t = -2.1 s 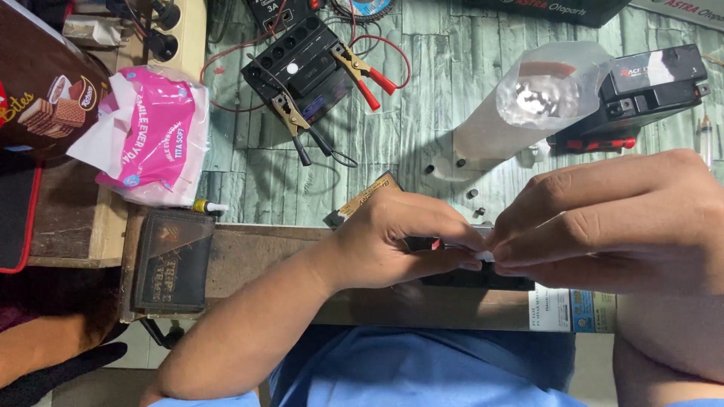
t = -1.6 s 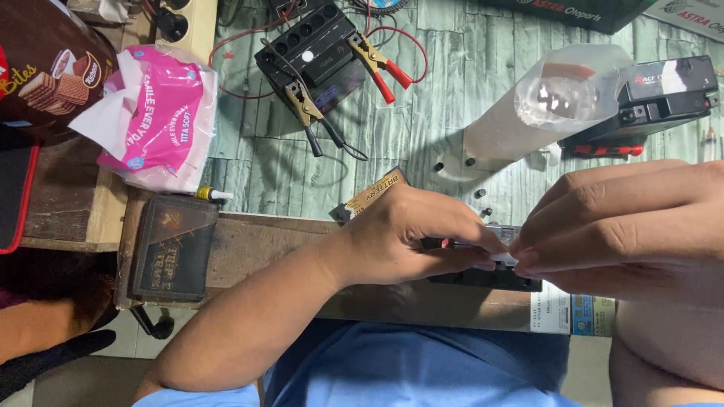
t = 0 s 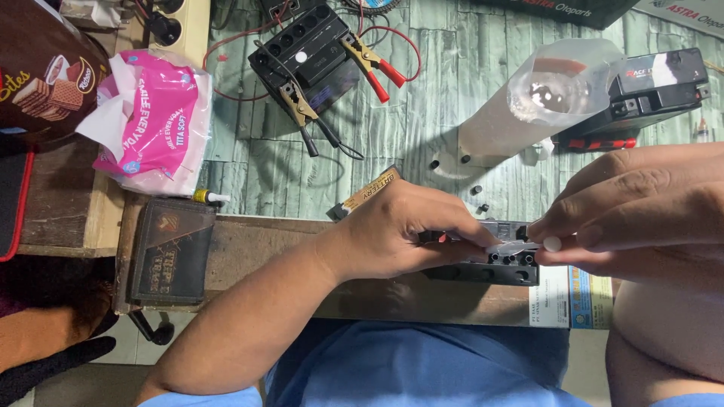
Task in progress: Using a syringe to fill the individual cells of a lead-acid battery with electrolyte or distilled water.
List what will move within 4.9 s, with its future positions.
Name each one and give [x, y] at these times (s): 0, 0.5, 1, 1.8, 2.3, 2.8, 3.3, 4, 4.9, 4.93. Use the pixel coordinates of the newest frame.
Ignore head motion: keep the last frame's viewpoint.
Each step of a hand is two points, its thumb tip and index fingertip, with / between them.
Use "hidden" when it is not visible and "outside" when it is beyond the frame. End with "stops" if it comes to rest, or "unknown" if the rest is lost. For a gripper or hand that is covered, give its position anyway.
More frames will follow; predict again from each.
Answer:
thin clear syringe with white plunger: [515, 246] [514, 247] [516, 247] [518, 247] [504, 227] [620, 178] outside outside [703, 11] [703, 9]
left hand: [479, 263]/[495, 243] [480, 260]/[495, 246] [483, 262]/[495, 247] [481, 260]/[494, 249] [482, 252]/[487, 228] [473, 226]/[481, 194] [458, 175]/[467, 173] [464, 180]/[470, 181] stops
right hand: [568, 288]/[560, 241] [548, 267]/[591, 244] [559, 261]/[616, 241] [574, 257]/[615, 239] [505, 268]/[555, 177] [555, 201]/[651, 145] outside outside outside outside

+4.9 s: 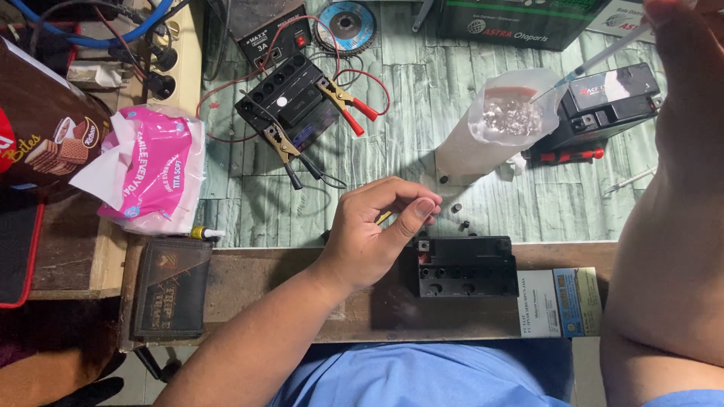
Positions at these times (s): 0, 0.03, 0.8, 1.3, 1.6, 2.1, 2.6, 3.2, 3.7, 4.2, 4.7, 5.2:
thin clear syringe with white plunger: [628, 38] [629, 37] [540, 236] [474, 245] [463, 245] [457, 253] [468, 268] [465, 268] [468, 267] [470, 266] stops
left hand: [429, 204]/[439, 204] [428, 204]/[439, 203] [434, 207]/[439, 209] [437, 210]/[440, 212] [441, 224]/[445, 224] [457, 265]/[456, 243] [462, 280]/[465, 260] stops
right hand: [665, 0]/outside outside [527, 263]/[560, 218] [476, 259]/[495, 240] [468, 258]/[480, 245] [476, 254]/[478, 255] [503, 272]/[489, 278] [496, 273]/[490, 273] [498, 271]/[485, 275] [503, 274]/[497, 271] [484, 274]/[510, 270] [496, 282]/[525, 266]

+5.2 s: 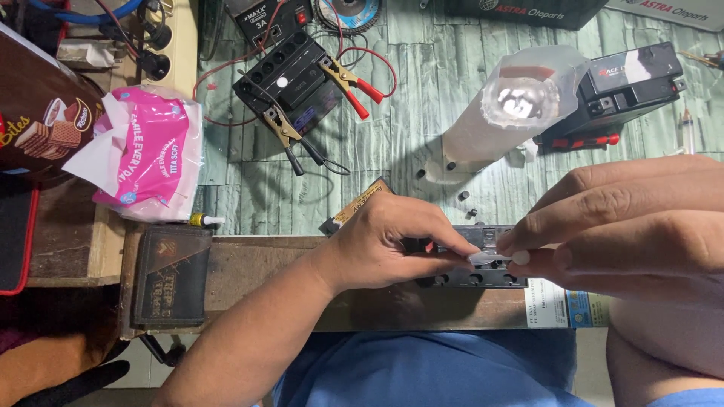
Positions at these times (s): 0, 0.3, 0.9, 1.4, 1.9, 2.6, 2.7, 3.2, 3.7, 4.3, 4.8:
thin clear syringe with white plunger: [486, 258] [488, 258] [491, 258] [492, 256] [491, 260] [478, 238] [470, 232] [464, 228] [599, 149] [672, 17] [638, 21]
left hand: [467, 270]/[476, 252] [466, 271]/[477, 252] [466, 270]/[478, 253] [466, 268]/[479, 254] [466, 268]/[477, 251] [461, 266]/[463, 241] [461, 259]/[461, 238] [458, 258]/[447, 230] [423, 204]/[438, 195] [425, 198]/[439, 197] [427, 204]/[441, 201]
right hand: [511, 276]/[546, 260] [534, 276]/[527, 265] [535, 280]/[561, 265] [538, 265]/[587, 265] [528, 283]/[599, 265] [496, 273]/[513, 213] [483, 272]/[498, 187] [473, 250]/[485, 169] [559, 170]/[575, 145] outside [648, 4]/[652, 5]

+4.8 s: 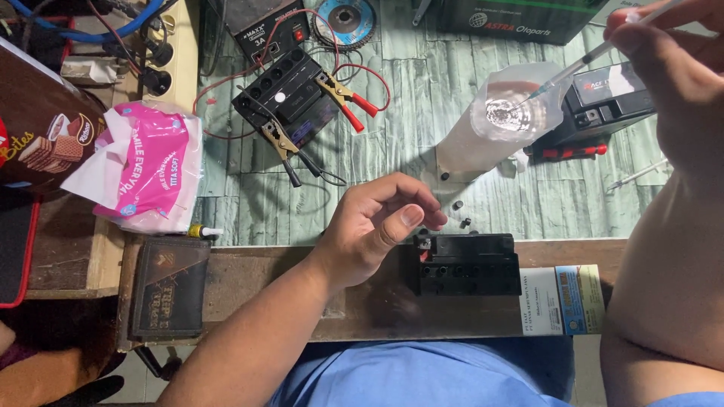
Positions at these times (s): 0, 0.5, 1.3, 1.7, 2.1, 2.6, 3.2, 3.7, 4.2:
thin clear syringe with white plunger: [617, 38] [606, 43] [613, 49] [660, 211] [538, 265] [484, 261] [489, 268] [488, 267] [494, 263]
left hand: [420, 214]/[434, 211] [419, 215]/[434, 210] [417, 217]/[433, 211] [429, 212]/[436, 215] [445, 243]/[451, 241] [466, 268]/[469, 251] [469, 275]/[477, 262] stops
right hand: [625, 23]/[629, 24] [619, 19]/[623, 24] [650, 27]/[630, 23] [647, 163]/[657, 162] [540, 269]/[585, 263] [492, 272]/[513, 255] [505, 281]/[511, 270] [504, 280]/[512, 270] [508, 268]/[529, 259]

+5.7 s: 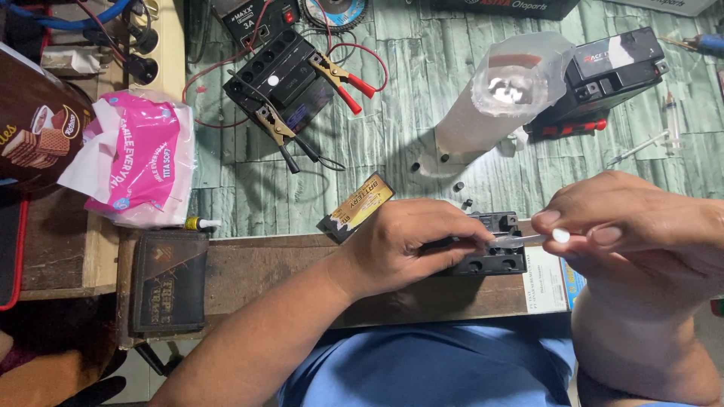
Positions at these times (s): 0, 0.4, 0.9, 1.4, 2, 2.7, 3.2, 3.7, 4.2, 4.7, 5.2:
thin clear syringe with white plunger: [509, 241] [511, 241] [512, 242] [513, 242] [511, 236] [508, 230] [518, 234] [621, 187] [634, 130] [649, 67] [646, 68]
left hand: [475, 254]/[488, 237] [474, 253]/[487, 239] [476, 254]/[486, 240] [475, 254]/[486, 240] [476, 253]/[484, 236] [476, 250]/[484, 229] [462, 241]/[475, 218] [432, 204]/[462, 194] [452, 215]/[470, 202] [458, 221]/[473, 209] [459, 220]/[474, 208]
right hand: [552, 230]/[562, 238] [567, 241]/[603, 236] [577, 241]/[620, 239] [593, 237]/[643, 238] [589, 234]/[650, 217] [502, 243]/[589, 208] [514, 266]/[632, 219] [615, 200]/[605, 175] unknown

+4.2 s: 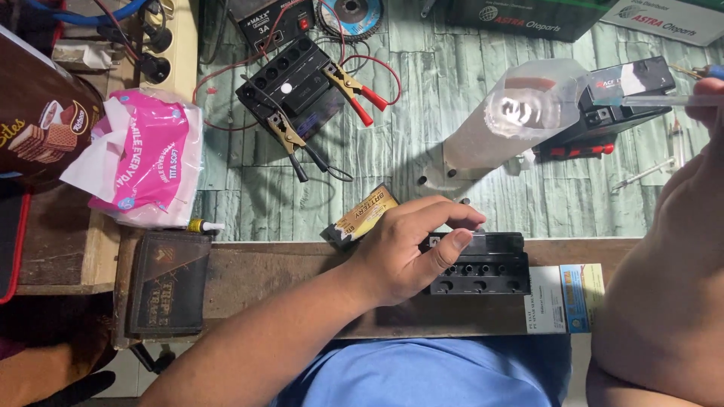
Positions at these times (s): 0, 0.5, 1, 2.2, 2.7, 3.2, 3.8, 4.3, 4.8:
thin clear syringe with white plunger: [646, 161] [664, 100] [661, 101] [662, 102] [671, 98] [641, 265] [534, 271] [479, 266] [485, 268]
left hand: [464, 237]/[480, 223] [470, 243]/[483, 230] [470, 242]/[484, 229] [434, 241]/[482, 231] [437, 237]/[481, 228] [434, 239]/[480, 227] [438, 240]/[481, 227] [480, 285]/[484, 255] [470, 276]/[478, 261]

